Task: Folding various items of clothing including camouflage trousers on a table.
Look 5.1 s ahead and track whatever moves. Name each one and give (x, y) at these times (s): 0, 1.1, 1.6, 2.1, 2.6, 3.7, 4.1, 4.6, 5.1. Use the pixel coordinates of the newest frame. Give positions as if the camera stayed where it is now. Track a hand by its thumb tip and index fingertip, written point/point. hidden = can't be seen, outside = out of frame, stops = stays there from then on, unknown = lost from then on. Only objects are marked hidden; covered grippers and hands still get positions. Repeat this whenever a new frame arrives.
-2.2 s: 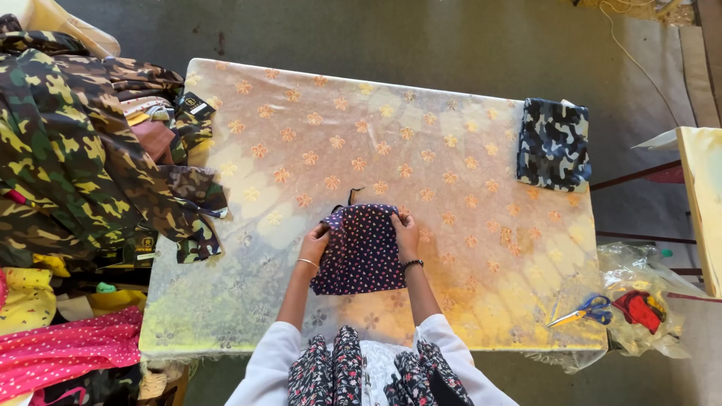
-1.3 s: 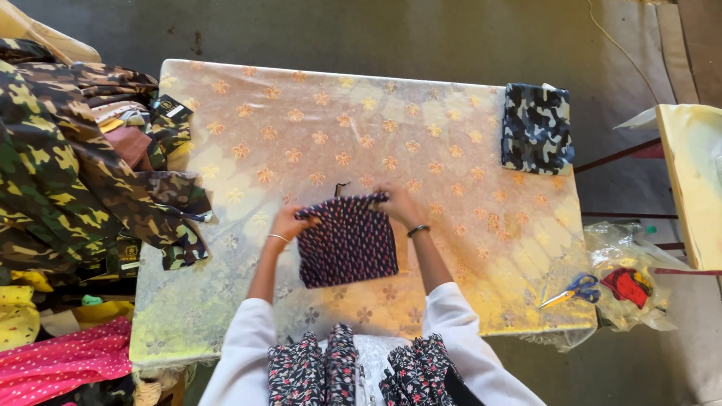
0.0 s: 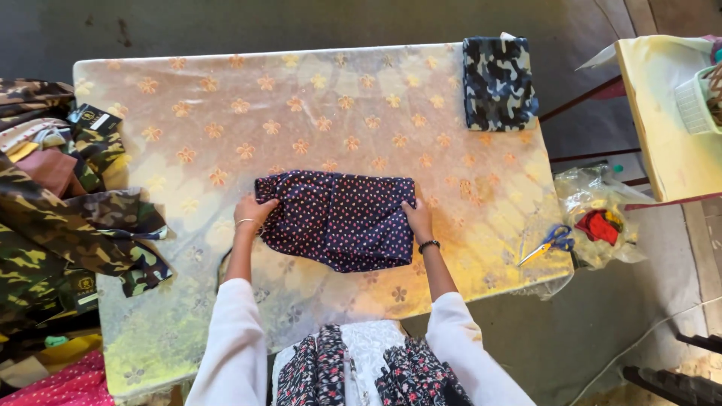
navy dotted trousers: (336, 220) (372, 224) (331, 227) (325, 227) (292, 222) (268, 217) (315, 204) (320, 203) (318, 210)
left hand: (277, 201)/(259, 198) (295, 221)/(288, 198) (336, 219)/(347, 220) (355, 233)/(357, 212) (254, 204)/(279, 201) (321, 263)/(335, 265) (292, 247)/(290, 247) (286, 245)/(284, 246) (309, 238)/(304, 221)
right hand: (403, 202)/(408, 205) (490, 214)/(480, 207) (357, 226)/(362, 203) (396, 219)/(414, 203) (280, 250)/(285, 239) (292, 199)/(291, 193) (361, 242)/(362, 239) (368, 229)/(371, 230) (351, 230)/(339, 208)

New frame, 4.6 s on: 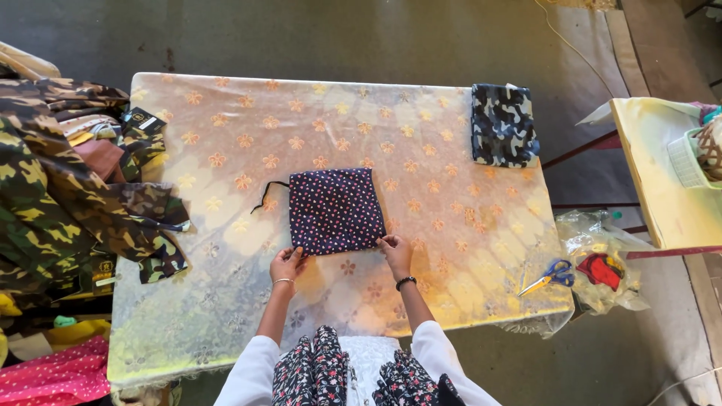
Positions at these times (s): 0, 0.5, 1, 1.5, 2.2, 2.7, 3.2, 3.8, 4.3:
navy dotted trousers: (335, 211) (334, 214) (333, 208) (334, 196) (364, 288) (402, 230) (440, 114) (413, 118) (420, 129)
left hand: (299, 247)/(297, 249) (323, 240)/(320, 222) (327, 200)/(327, 178) (322, 191)/(283, 175) (337, 291)/(354, 267) (382, 231)/(377, 220) (414, 119)/(407, 110) (387, 150)/(360, 130) (244, 239)/(221, 225)
right hand: (378, 238)/(381, 239) (364, 234)/(354, 212) (333, 189)/(332, 168) (349, 180)/(355, 179) (392, 287)/(386, 286) (421, 229)/(419, 218) (457, 104)/(448, 106) (435, 121)/(440, 108) (415, 193)/(422, 176)

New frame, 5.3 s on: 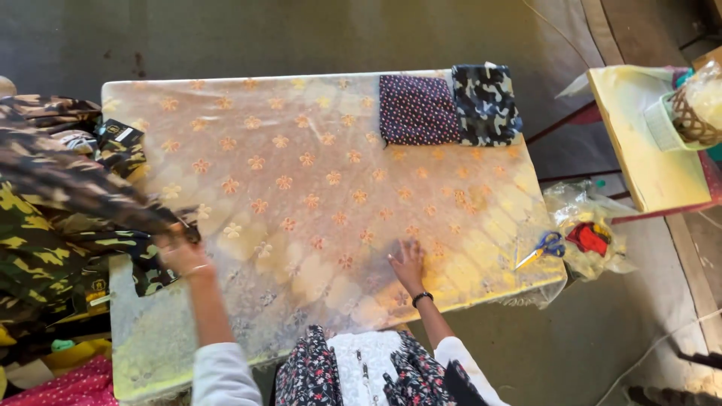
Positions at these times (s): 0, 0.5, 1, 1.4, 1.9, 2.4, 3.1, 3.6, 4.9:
navy dotted trousers: (419, 111) (419, 111) (419, 111) (419, 111) (414, 124) (430, 93) (419, 102) (426, 103) (426, 103)
brown camouflage trousers: (85, 186) (242, 203) (303, 217) (347, 245) (342, 241) (342, 241) (342, 241) (359, 239) (388, 194)
left hand: (176, 222)/(161, 221) (375, 302)/(378, 297) (213, 213)/(221, 201) (275, 313)/(276, 314) (403, 189)/(408, 190) (399, 111)/(395, 110) (383, 151)/(369, 147) (288, 272)/(249, 271) (287, 201)/(284, 188)
right hand: (387, 255)/(399, 236) (359, 275)/(350, 274) (513, 239)/(509, 234) (494, 232)/(490, 223) (440, 145)/(439, 156) (446, 102)/(444, 97) (429, 148)/(427, 145) (420, 232)/(423, 215) (468, 226)/(476, 220)

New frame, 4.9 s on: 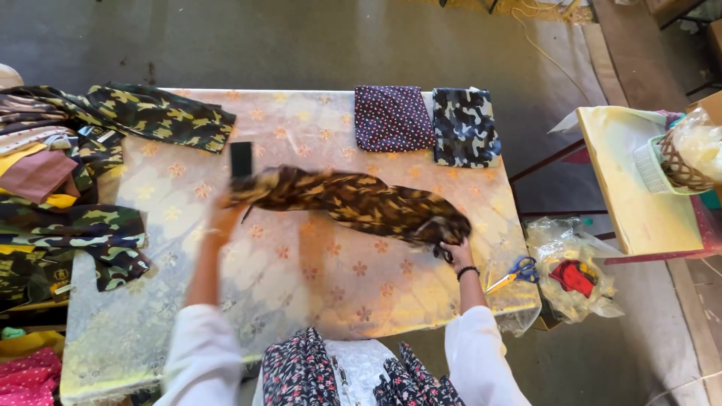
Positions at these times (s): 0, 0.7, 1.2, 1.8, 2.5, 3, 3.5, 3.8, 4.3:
brown camouflage trousers: (350, 201) (305, 220) (278, 218) (274, 216) (281, 228) (286, 221) (289, 255) (282, 251) (306, 259)
left hand: (251, 198)/(250, 186) (210, 233)/(188, 239) (154, 215)/(142, 215) (197, 279)/(205, 263) (156, 300)/(160, 287) (139, 308)/(146, 299) (159, 285)/(137, 270) (171, 280)/(133, 263) (204, 221)/(174, 219)
right hand: (442, 243)/(452, 238) (490, 187)/(496, 184) (450, 228)/(449, 224) (434, 216)/(436, 220) (429, 261)/(421, 240) (480, 238)/(476, 239) (452, 229)/(457, 227) (440, 212)/(442, 218) (448, 201)/(477, 194)

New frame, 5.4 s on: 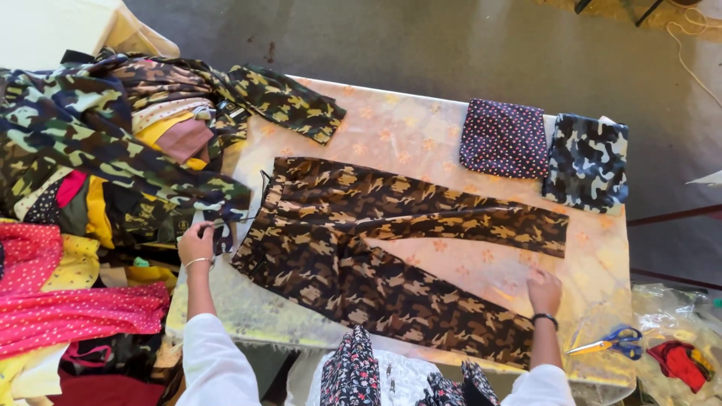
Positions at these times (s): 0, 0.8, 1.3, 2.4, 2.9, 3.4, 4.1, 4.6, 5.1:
brown camouflage trousers: (367, 246) (384, 228) (389, 236) (386, 229) (395, 234) (389, 225) (389, 239) (372, 251) (378, 251)
left hand: (212, 226)/(209, 223) (293, 176)/(279, 173) (254, 172)/(256, 173) (285, 211)/(274, 196) (390, 246)/(398, 233) (375, 226)/(378, 213) (260, 250)/(238, 251) (235, 281)/(227, 288) (282, 198)/(260, 199)
right hand: (528, 277)/(537, 269) (480, 270)/(505, 252) (482, 280)/(504, 262) (524, 300)/(529, 279) (539, 313)/(542, 307) (549, 273)/(566, 261) (547, 316)/(575, 324) (554, 328)/(561, 328) (546, 237)/(546, 245)

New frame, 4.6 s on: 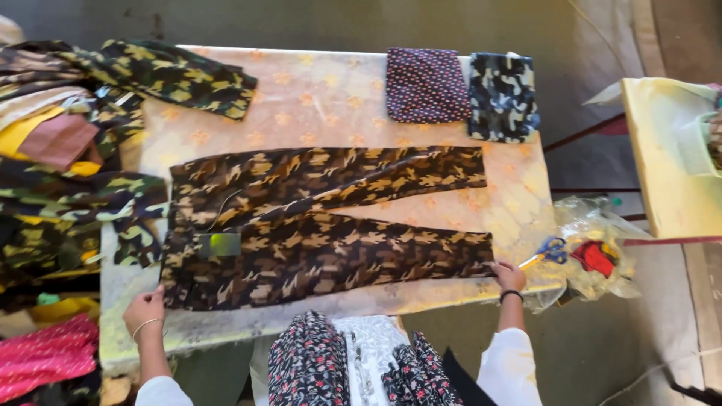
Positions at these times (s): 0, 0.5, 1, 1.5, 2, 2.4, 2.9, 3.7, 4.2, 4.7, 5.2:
brown camouflage trousers: (316, 223) (324, 218) (337, 217) (340, 221) (330, 210) (312, 205) (320, 204) (330, 202) (320, 201) (322, 201) (315, 190)
left hand: (166, 282)/(159, 291) (202, 182)/(177, 187) (206, 166)/(186, 170) (186, 164)/(175, 163) (200, 291)/(201, 270) (178, 276)/(180, 263) (179, 208)/(176, 208) (241, 203)/(249, 207) (185, 173)/(159, 155) (171, 164)/(170, 166) (215, 215)/(225, 203)
right hand: (492, 261)/(498, 260) (476, 180)/(477, 188) (501, 171)/(524, 169) (499, 165)/(502, 162) (486, 262)/(505, 258) (498, 247)/(505, 247) (470, 256)/(472, 243) (472, 250)/(477, 242) (471, 247)/(475, 239) (474, 247)/(478, 240) (466, 220)/(467, 206)

